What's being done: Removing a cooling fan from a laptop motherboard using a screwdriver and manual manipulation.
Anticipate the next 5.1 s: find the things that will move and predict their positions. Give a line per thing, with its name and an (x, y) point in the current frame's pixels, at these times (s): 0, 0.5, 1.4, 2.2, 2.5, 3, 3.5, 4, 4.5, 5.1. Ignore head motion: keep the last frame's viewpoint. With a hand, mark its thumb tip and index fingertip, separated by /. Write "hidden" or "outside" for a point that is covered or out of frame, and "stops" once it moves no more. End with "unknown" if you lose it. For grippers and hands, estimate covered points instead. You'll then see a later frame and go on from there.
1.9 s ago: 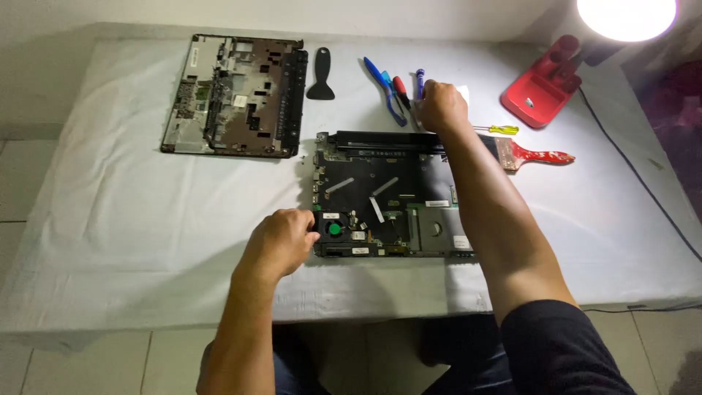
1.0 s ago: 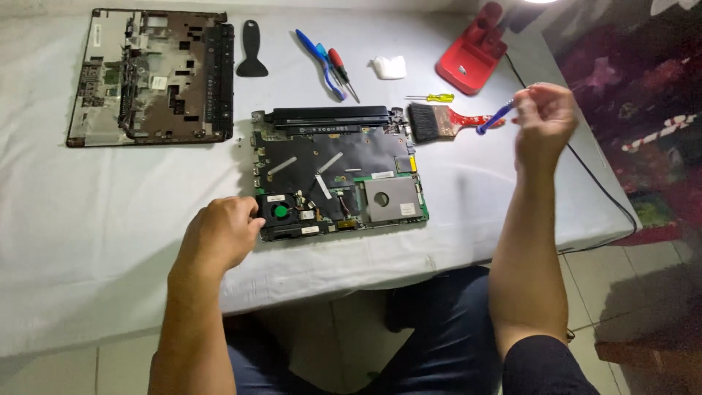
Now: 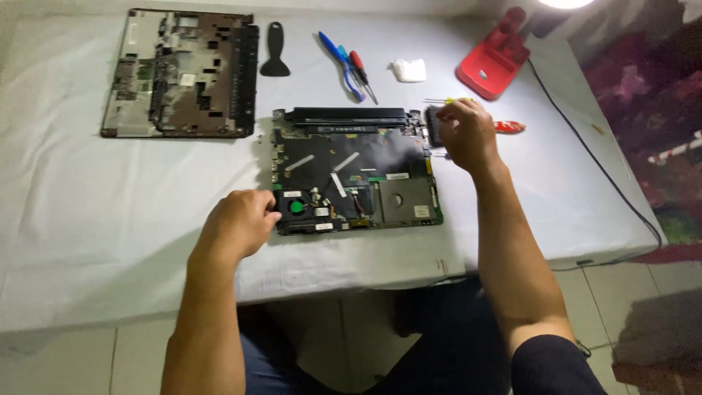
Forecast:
red-handled screwdriver: (362, 74) (363, 70) (552, 114) (548, 118) (549, 117) (578, 111) (540, 115) (428, 139) (393, 161) (394, 170)
small light blue screwdriver: (346, 58) (346, 58) (346, 58) (378, 55) (376, 56) (487, 158) stops
left hand: (272, 215)/(271, 215) (271, 220)/(269, 222) (343, 146)/(337, 139) (384, 66)/(362, 70) (369, 72)/(348, 65) (454, 160)/(449, 160) (446, 143)/(435, 143) (347, 165)/(346, 164) (321, 198)/(321, 192) (333, 220)/(330, 213)
right hand: (447, 120)/(438, 114) (373, 88)/(376, 79) (513, 136)/(528, 116) (517, 128)/(528, 119) (517, 126)/(527, 117) (541, 115)/(553, 108) (511, 124)/(522, 109) (404, 164)/(408, 141) (383, 177)/(385, 163) (381, 182)/(386, 169)

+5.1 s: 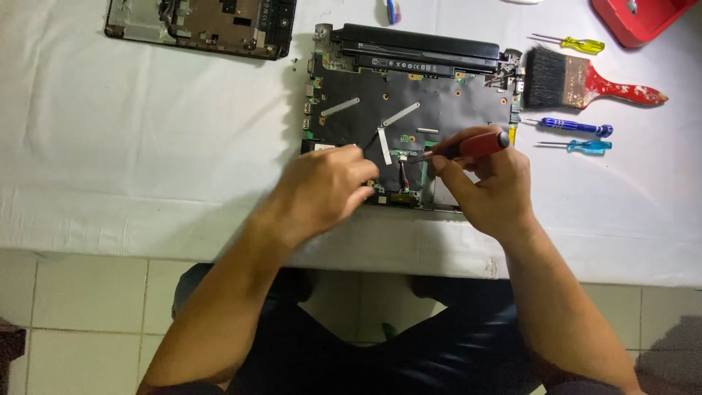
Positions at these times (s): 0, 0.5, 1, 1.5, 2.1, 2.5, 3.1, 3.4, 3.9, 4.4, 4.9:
red-handled screwdriver: (460, 149) (485, 131) (503, 127) (562, 113) (551, 112) (537, 119) (521, 120) (520, 122) (517, 122) (513, 123) (539, 130)
left hand: (367, 194)/(364, 184) (389, 167)/(381, 178) (399, 167)/(409, 168) (381, 148)/(382, 132) (369, 161)/(383, 142) (371, 165)/(381, 154) (377, 164)/(385, 125) (358, 159)/(381, 152) (330, 147)/(370, 119) (368, 167)/(369, 160) (360, 149)/(384, 127)
right hand: (437, 160)/(449, 143) (462, 137)/(474, 131) (479, 134)/(491, 124) (534, 108)/(552, 107) (527, 110)/(545, 98) (520, 113)/(527, 107) (510, 123)/(536, 99) (505, 128)/(533, 101) (504, 128)/(531, 101) (499, 128)/(523, 104) (516, 121)/(523, 123)

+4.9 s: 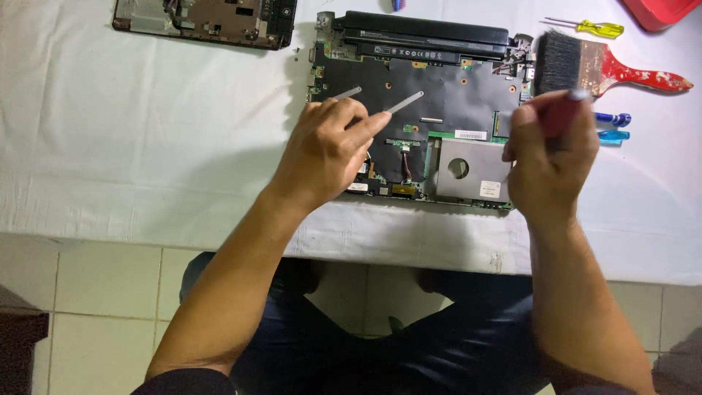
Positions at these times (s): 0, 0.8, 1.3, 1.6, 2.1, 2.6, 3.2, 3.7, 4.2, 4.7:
red-handled screwdriver: (548, 118) (410, 162) (408, 162) (407, 164) (409, 166) (512, 118) (453, 129) (455, 134) (447, 134) (447, 135)
left hand: (362, 138)/(385, 115) (382, 167)/(397, 144) (388, 169)/(394, 152) (388, 169)/(394, 153) (389, 168)/(396, 151) (398, 172)/(404, 162) (390, 166)/(387, 160) (391, 172)/(388, 169) (392, 168)/(389, 170) (390, 170)/(392, 164)
right hand: (524, 109)/(531, 111) (410, 176)/(417, 165) (408, 176)/(416, 168) (409, 177)/(419, 172) (410, 180)/(418, 172) (522, 99)/(505, 88) (439, 134)/(460, 121) (435, 139)/(456, 120) (430, 140)/(447, 122) (433, 140)/(447, 121)

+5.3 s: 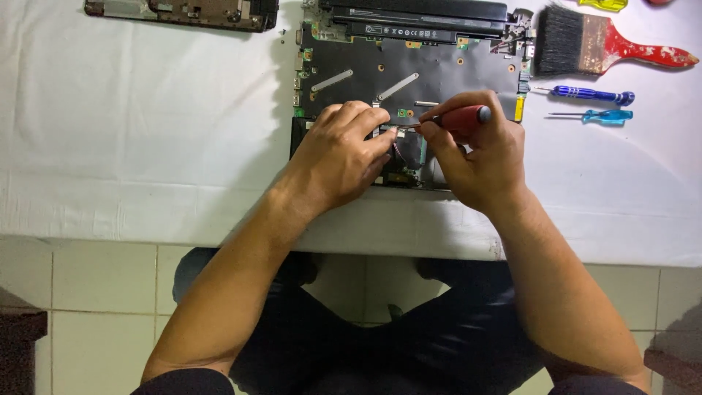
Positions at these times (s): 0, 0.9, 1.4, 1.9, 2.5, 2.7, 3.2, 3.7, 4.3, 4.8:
red-handled screwdriver: (444, 122) (442, 124) (441, 127) (444, 127) (446, 126) (472, 116) (454, 131) stops
left hand: (385, 158)/(392, 137) (384, 158)/(393, 135) (385, 157)/(393, 134) (385, 157)/(393, 135) (388, 157)/(393, 140) (400, 171)/(401, 165) (400, 183)/(404, 179) (397, 183)/(401, 181) stops
right hand: (423, 128)/(438, 109) (425, 131)/(438, 115) (426, 131)/(438, 118) (425, 129)/(437, 120) (427, 126)/(439, 118) (448, 120)/(458, 109) (433, 143)/(436, 129) (432, 141)/(434, 126) (429, 143)/(433, 126) (427, 144)/(434, 129)

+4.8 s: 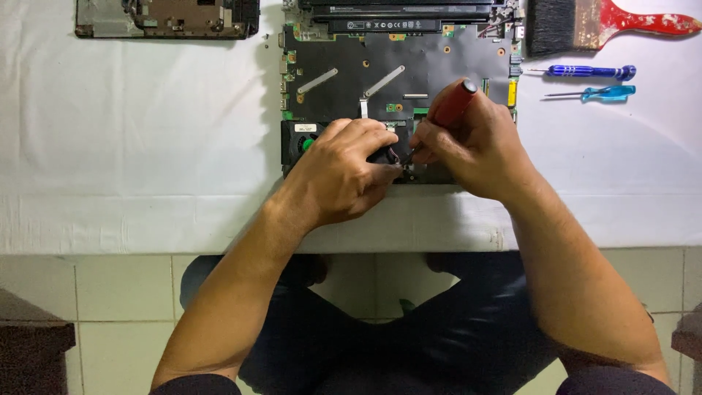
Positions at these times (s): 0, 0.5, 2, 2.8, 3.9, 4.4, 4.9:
red-handled screwdriver: (438, 122) (438, 122) (415, 136) (414, 139) (417, 144) (436, 132) (448, 131)
left hand: (388, 180)/(391, 177) (388, 178)/(390, 177) (368, 166)/(363, 166) stops
right hand: (415, 135)/(422, 120) (416, 137)/(421, 125) (393, 146)/(404, 133) (392, 147)/(399, 134) (396, 154)/(397, 141) (411, 142)/(416, 133) (421, 146)/(425, 130)

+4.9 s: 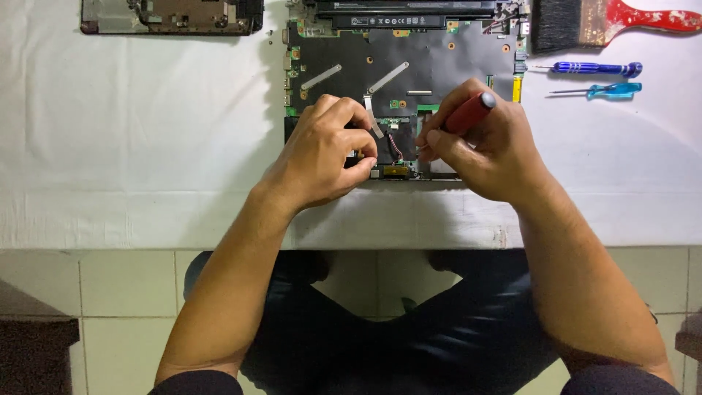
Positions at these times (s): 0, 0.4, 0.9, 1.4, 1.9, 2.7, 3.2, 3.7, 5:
red-handled screwdriver: (453, 127) (443, 131) (443, 129) (451, 127) (446, 133) (441, 158) (431, 164) (424, 168) (439, 156)
left hand: (371, 160)/(365, 163) (373, 161)/(365, 162) (372, 162)/(364, 163) (371, 161)/(364, 163) (370, 163)/(363, 162) (440, 169)/(455, 129) (453, 177)/(431, 159) (452, 186)/(418, 162) (442, 175)/(438, 167)
right hand: (426, 143)/(430, 127) (423, 147)/(424, 130) (421, 146)/(424, 131) (426, 142)/(431, 129) (424, 153)/(427, 138) (432, 173)/(431, 172) (424, 182)/(435, 169) (431, 182)/(428, 153) (438, 161)/(438, 142)

